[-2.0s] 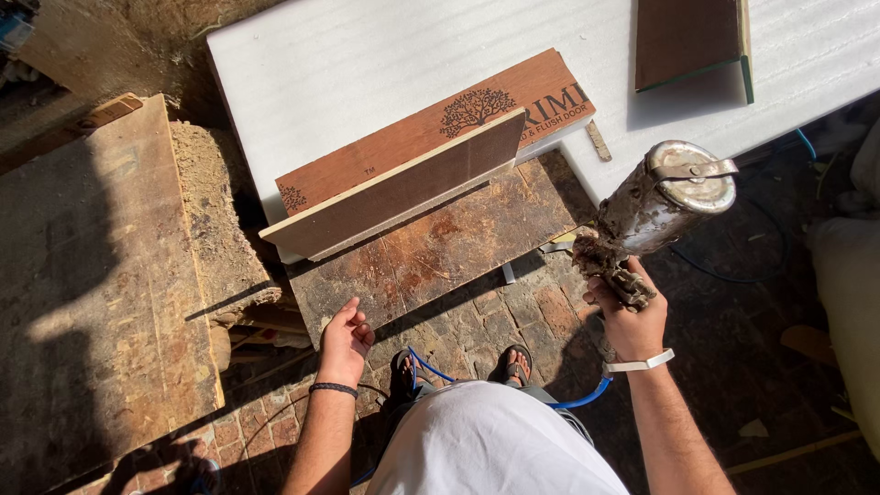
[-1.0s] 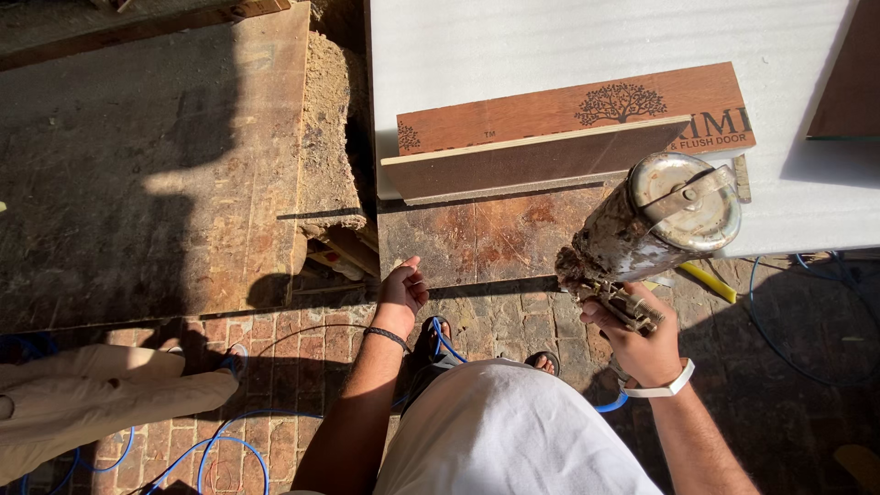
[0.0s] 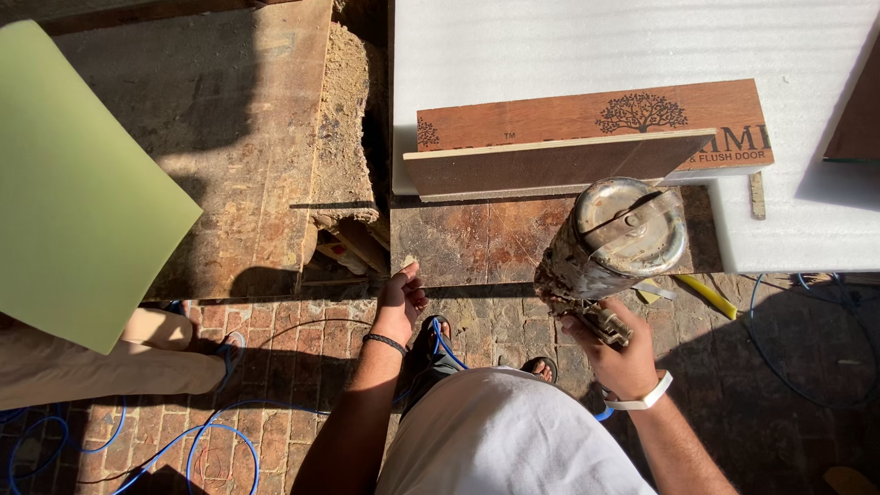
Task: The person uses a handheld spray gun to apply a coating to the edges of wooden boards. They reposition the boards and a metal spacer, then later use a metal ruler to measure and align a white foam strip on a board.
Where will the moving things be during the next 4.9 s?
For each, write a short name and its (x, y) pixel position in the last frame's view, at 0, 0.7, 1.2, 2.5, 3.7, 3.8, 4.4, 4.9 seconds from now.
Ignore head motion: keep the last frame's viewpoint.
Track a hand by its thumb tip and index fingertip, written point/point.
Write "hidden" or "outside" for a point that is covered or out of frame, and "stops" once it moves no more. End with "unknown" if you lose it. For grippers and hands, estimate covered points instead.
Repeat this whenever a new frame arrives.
metal spray gun with cup: (605, 254) (720, 298) outside outside outside outside outside outside
plain brown joined plywood boards: (858, 110) (858, 110) (858, 110) outside outside outside outside outside
left hand: (411, 273)/(416, 267) (431, 281)/(437, 273) (517, 266)/(524, 262) outside/(851, 207) (715, 208)/(698, 195) (722, 208)/(704, 196) (783, 179)/(757, 177) (705, 207)/(699, 189)
right hand: (569, 326)/(573, 311) (642, 350)/(650, 338) (769, 393)/(777, 382) outside outside outside outside outside

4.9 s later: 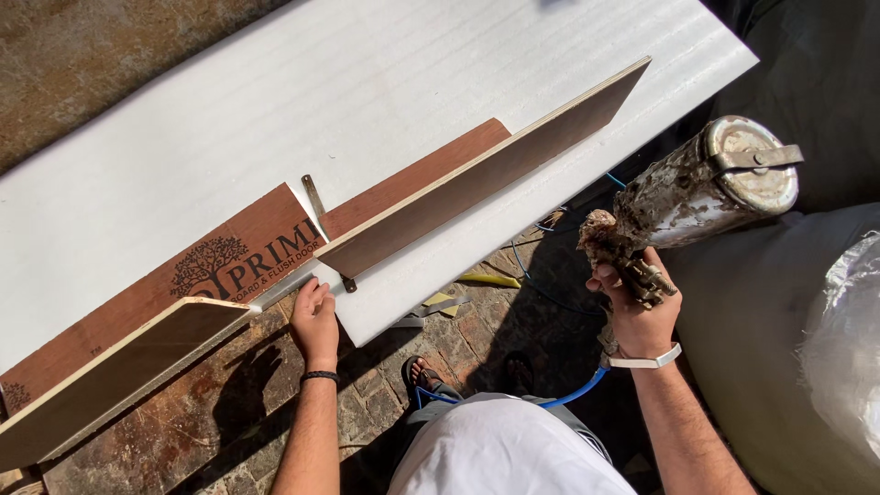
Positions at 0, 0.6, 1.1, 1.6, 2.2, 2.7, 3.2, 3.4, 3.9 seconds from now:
metal spray gun with cup: (678, 203) (738, 216) (754, 201) (844, 195) (852, 187) (820, 188) (817, 195) (796, 198) (812, 198)
left hand: (331, 295)/(322, 280) (419, 335)/(413, 319) (437, 337)/(436, 325) (437, 341)/(437, 330) (436, 339)/(435, 329) (431, 345)/(432, 335) (437, 345)/(436, 336) (438, 345)/(438, 334) (432, 350)/(431, 340)
right hand: (602, 264)/(610, 248) (662, 279)/(667, 265) (678, 265)/(684, 252) (740, 247)/(749, 236) (748, 236)/(761, 221) (737, 245)/(754, 221) (737, 249)/(757, 222) (720, 264)/(737, 230) (730, 257)/(742, 234)

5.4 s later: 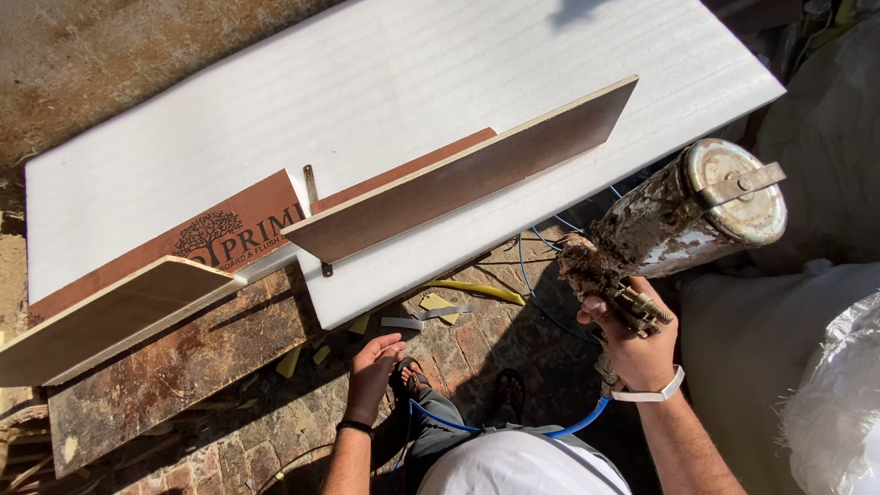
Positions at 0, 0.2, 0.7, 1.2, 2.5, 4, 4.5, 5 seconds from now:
metal spray gun with cup: (663, 227) (619, 217) (517, 224) (437, 263) (406, 292) (454, 283) (473, 280) (516, 277)
left hand: (396, 346)/(400, 337) (386, 355)/(391, 347) (361, 375)/(364, 363) (310, 373)/(319, 359) (298, 370)/(307, 359) (311, 362)/(319, 352) (316, 360)/(325, 348) (332, 350)/(340, 341)
right hand: (591, 300)/(596, 287) (560, 296)/(566, 289) (486, 307)/(491, 297) (406, 345)/(410, 322) (380, 358)/(388, 334) (431, 354)/(443, 321) (445, 350)/(462, 314) (473, 343)/(491, 315)

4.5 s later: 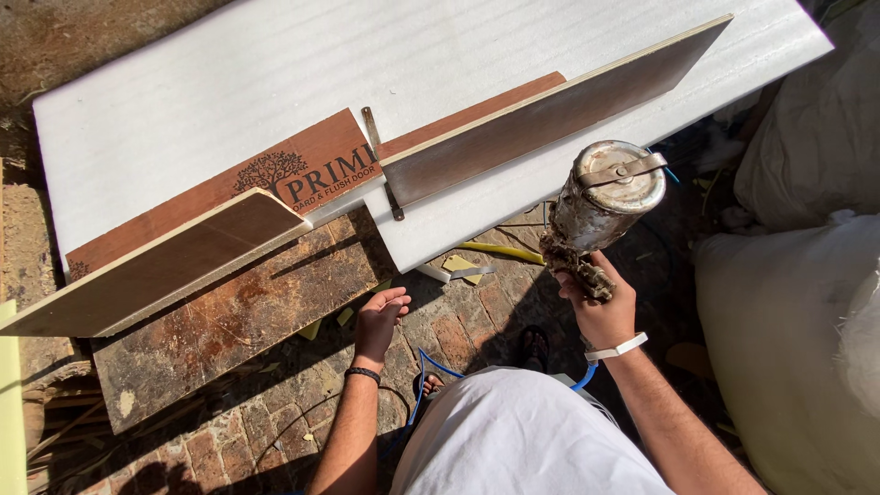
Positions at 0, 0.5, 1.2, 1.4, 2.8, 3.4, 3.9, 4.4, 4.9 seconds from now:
metal spray gun with cup: (595, 210) (643, 205) (709, 203) (741, 205) outside outside (879, 216) (768, 217) (676, 206)
left hand: (399, 300)/(404, 290) (413, 291)/(417, 283) (418, 285)/(422, 275) (420, 285)/(425, 275) (420, 285)/(425, 279) (424, 281)/(429, 275) (424, 283)/(430, 276) (427, 283)/(433, 275) (432, 286)/(437, 277)
right hand: (563, 279)/(578, 245) (594, 272)/(608, 245) (642, 262)/(658, 238) (662, 261)/(684, 232) (769, 261)/(790, 245) (766, 254)/(784, 241) (752, 260)/(770, 242) (673, 273)/(683, 248) (606, 285)/(609, 268)

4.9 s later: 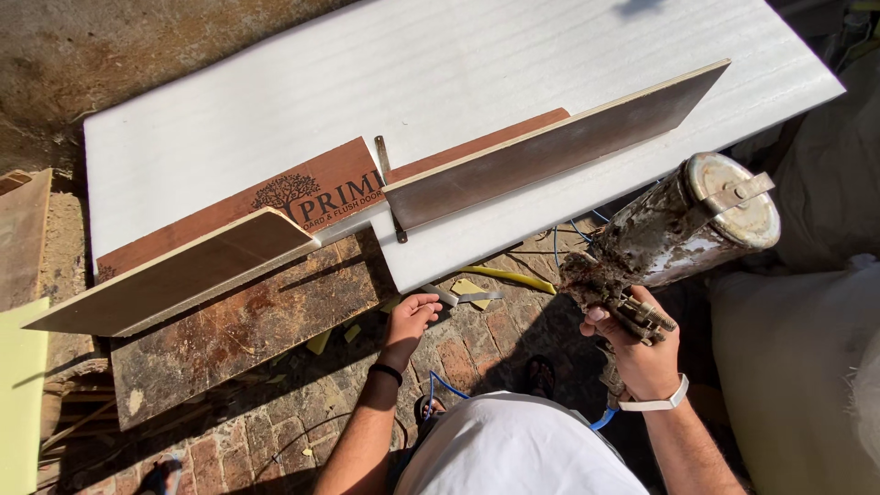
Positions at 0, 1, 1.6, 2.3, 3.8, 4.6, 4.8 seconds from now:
metal spray gun with cup: (663, 239) (626, 263) (630, 266) (666, 251) (760, 254) (831, 259) (843, 252)
left hand: (431, 306)/(437, 298) (414, 312)/(421, 304) (420, 308)/(427, 300) (423, 298)/(430, 293) (429, 295)/(438, 289) (443, 292)/(451, 287) (441, 289)/(449, 283)
right hand: (593, 314)/(598, 297) (569, 324)/(575, 304) (572, 329)/(579, 308) (609, 314)/(619, 290) (663, 294)/(674, 286) (711, 291)/(724, 281) (728, 285)/(748, 270)

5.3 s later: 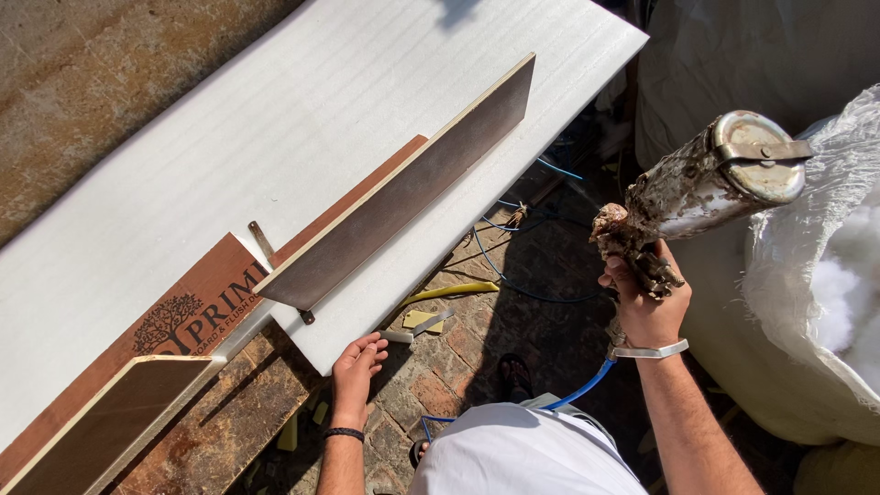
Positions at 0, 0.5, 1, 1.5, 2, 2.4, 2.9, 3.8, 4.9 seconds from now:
metal spray gun with cup: (690, 195) (708, 171) (744, 135) (734, 132) (659, 159) (577, 178) (503, 214) (464, 264) (495, 255)
left hand: (372, 346)/(378, 336) (386, 333)/(392, 324) (407, 321)/(413, 314) (416, 331)/(422, 323) (415, 340)/(420, 332) (416, 352)/(419, 342) (394, 389)/(397, 379) (339, 402)/(346, 389) (342, 387)/(349, 375)
right hand: (612, 250)/(622, 230) (633, 238)/(639, 216) (665, 207)/(672, 189) (666, 198)/(675, 178) (621, 230)/(622, 204) (561, 252)/(558, 237) (509, 298)/(504, 286) (466, 353)/(462, 327) (486, 342)/(483, 308)

